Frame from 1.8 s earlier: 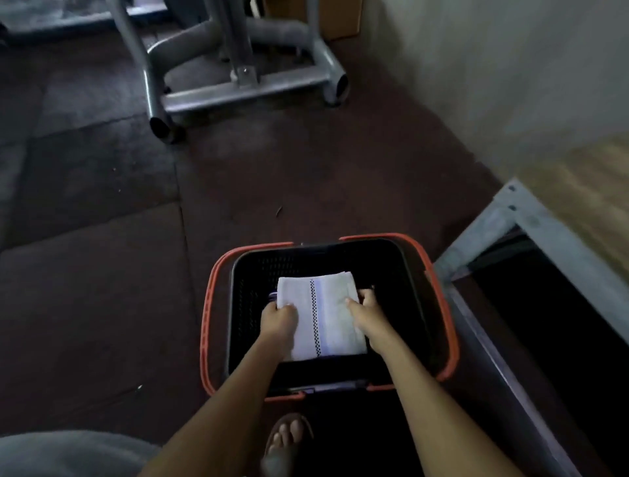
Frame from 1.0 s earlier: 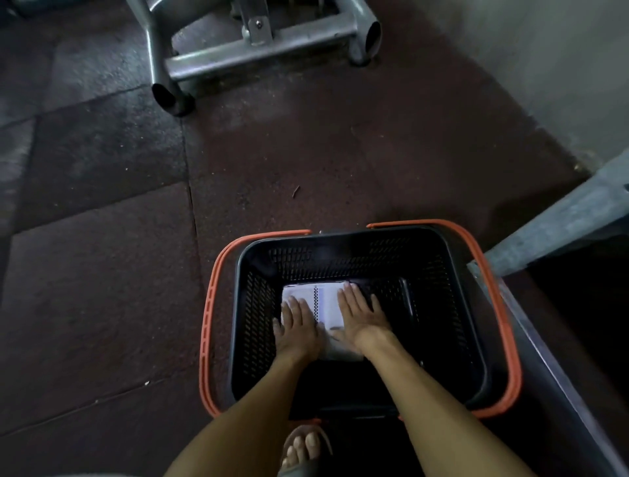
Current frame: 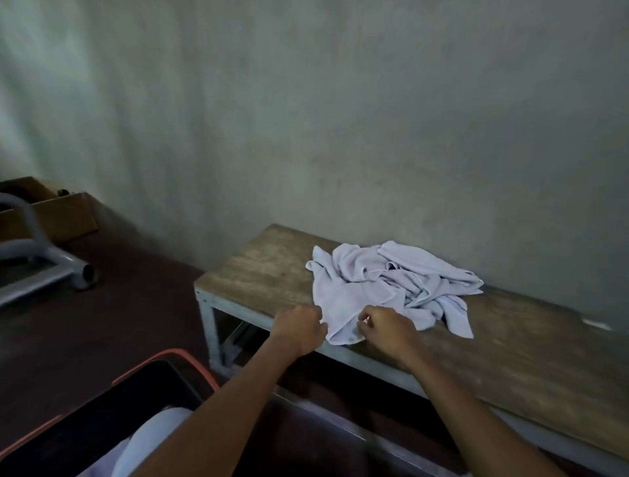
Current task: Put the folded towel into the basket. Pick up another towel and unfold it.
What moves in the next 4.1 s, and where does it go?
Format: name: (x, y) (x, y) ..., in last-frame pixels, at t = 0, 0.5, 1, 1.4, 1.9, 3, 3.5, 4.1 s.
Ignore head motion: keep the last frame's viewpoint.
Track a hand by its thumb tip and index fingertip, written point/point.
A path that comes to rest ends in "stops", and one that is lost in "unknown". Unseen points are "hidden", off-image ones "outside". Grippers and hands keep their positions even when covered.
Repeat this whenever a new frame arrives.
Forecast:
white towel with checkered stripe: (346, 301) (359, 301) (359, 303) (350, 291) (351, 273) (375, 272) (380, 262) (380, 236)
left hand: (326, 319)/(316, 316) (364, 304)/(355, 297) (351, 276)/(345, 284) (350, 243)/(342, 251) (335, 219)/(327, 224) (381, 199)/(380, 205) (388, 170)/(384, 182) (367, 106)/(370, 109)
right hand: (360, 321)/(360, 320) (388, 298)/(383, 297) (382, 284)/(380, 285) (343, 267)/(353, 259) (399, 232)/(392, 231) (392, 201)/(392, 200) (404, 193)/(404, 194) (477, 195)/(474, 191)

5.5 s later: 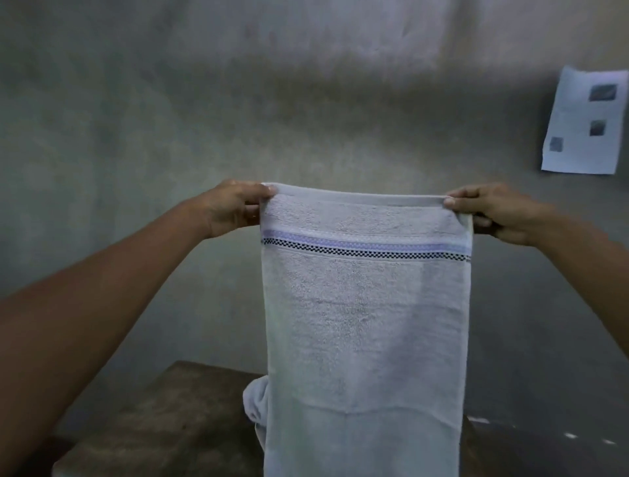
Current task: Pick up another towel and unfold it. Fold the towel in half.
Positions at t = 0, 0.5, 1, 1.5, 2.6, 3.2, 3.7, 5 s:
white towel with checkered stripe: (364, 369) (358, 360) (357, 307) outside outside outside outside (344, 432)
left hand: (278, 196)/(282, 199) (296, 210)/(297, 209) (281, 205)/(282, 208) (271, 392)/(267, 400) (290, 436)/(289, 438) (284, 446)/(281, 442) (289, 398)/(287, 396) (271, 355)/(275, 354)
right hand: (444, 207)/(438, 209) (436, 217)/(436, 214) (446, 207)/(447, 210) (408, 404)/(409, 409) (390, 463)/(387, 457) (391, 468)/(395, 471) (405, 426)/(413, 436) (422, 344)/(428, 356)

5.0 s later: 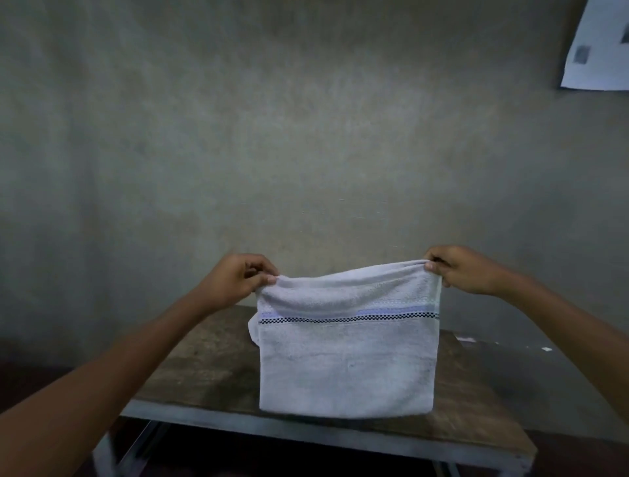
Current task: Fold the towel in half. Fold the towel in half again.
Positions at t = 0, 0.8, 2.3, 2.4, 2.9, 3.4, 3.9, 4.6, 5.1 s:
white towel with checkered stripe: (348, 344) (352, 333) (357, 398) (357, 400) (365, 349) (400, 299) (436, 299) (423, 395) (417, 395)
left hand: (274, 279)/(278, 278) (285, 259)/(289, 256) (305, 374)/(303, 371) (304, 379)/(303, 375) (315, 315)/(320, 312) (330, 221)/(330, 220) (370, 271)/(372, 270) (369, 360)/(371, 360) (365, 355)/(367, 349)
right hand: (425, 265)/(431, 275) (428, 258)/(432, 266) (414, 386)/(415, 388) (412, 391)/(413, 393) (431, 325)/(431, 319) (479, 228)/(477, 230) (523, 285)/(520, 287) (487, 384)/(485, 388) (461, 378)/(457, 373)

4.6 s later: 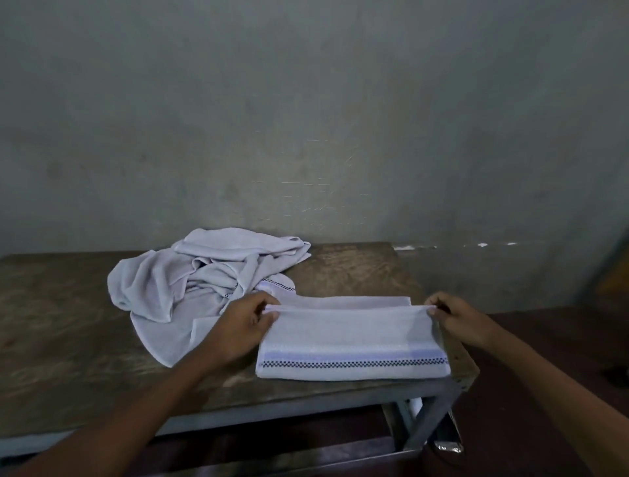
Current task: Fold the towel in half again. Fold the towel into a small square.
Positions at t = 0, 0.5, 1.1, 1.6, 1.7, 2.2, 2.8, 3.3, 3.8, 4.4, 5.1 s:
white towel with checkered stripe: (352, 339) (347, 331) (349, 282) (357, 329) (352, 302) (352, 329) (349, 331) (353, 334) (353, 330) (352, 331) (361, 312)
left hand: (277, 309)/(280, 308) (281, 294)/(284, 285) (276, 250)/(276, 248) (269, 282)/(267, 279) (273, 272)/(269, 270) (277, 365)/(280, 365) (288, 361)/(286, 356) (287, 358)/(284, 355) (286, 358)/(290, 350) (281, 359)/(282, 356) (271, 312)/(275, 306)
right hand: (428, 308)/(426, 313) (398, 300)/(393, 294) (433, 261)/(436, 261) (435, 279)/(429, 276) (436, 269)/(429, 267) (446, 364)/(436, 357) (429, 353)/(426, 345) (436, 350)/(433, 351) (436, 344)/(430, 342) (445, 364)/(444, 358) (448, 318)/(449, 317)

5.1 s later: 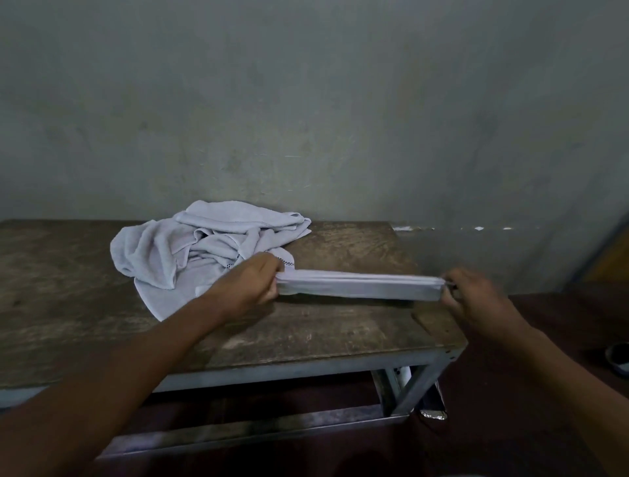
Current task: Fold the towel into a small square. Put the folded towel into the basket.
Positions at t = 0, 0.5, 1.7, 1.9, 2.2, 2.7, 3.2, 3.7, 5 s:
white towel with checkered stripe: (360, 285) (360, 229) (347, 308) (345, 308) (351, 313) (339, 304) (363, 301) (365, 308) (352, 325)
left hand: (273, 281)/(277, 275) (274, 207)/(276, 201) (302, 312)/(289, 285) (280, 318)/(269, 312) (290, 316)/(274, 319) (279, 306)/(273, 314) (365, 308)/(365, 300) (396, 341)/(397, 337) (334, 333)/(325, 330)
right hand: (442, 292)/(443, 292) (464, 222)/(467, 222) (384, 308)/(396, 289) (379, 285)/(390, 282) (292, 272)/(286, 270) (307, 260)/(302, 261) (374, 255)/(375, 255) (401, 287)/(401, 285) (344, 319)/(358, 290)

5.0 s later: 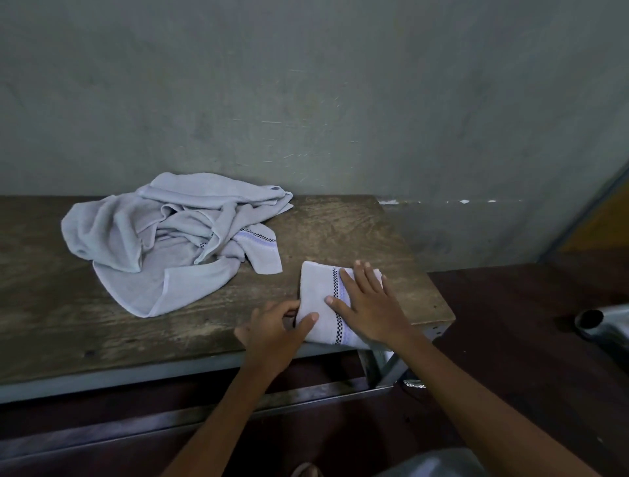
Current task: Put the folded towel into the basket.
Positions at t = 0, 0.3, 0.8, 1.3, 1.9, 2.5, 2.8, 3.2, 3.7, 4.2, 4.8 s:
white towel with checkered stripe: (338, 304) (341, 292) (336, 295) (329, 289) (322, 278) stops
left hand: (319, 314)/(310, 311) (329, 311)/(300, 326) (315, 318)/(296, 340) (297, 307)/(287, 328) (353, 269)/(351, 249) (346, 259)/(337, 241) (352, 263)/(338, 240) (341, 258)/(335, 239) (345, 260)/(337, 241) (333, 248)/(336, 235) (316, 273)/(306, 244)
right hand: (330, 298)/(344, 268) (329, 276)/(337, 250) (313, 281)/(321, 255) (312, 277)/(322, 253) (364, 300)/(364, 300) (349, 298)/(347, 293) (354, 302)/(353, 308) (358, 293)/(377, 306) (356, 296)/(368, 309) (383, 278)/(395, 299) (337, 262)/(354, 241)

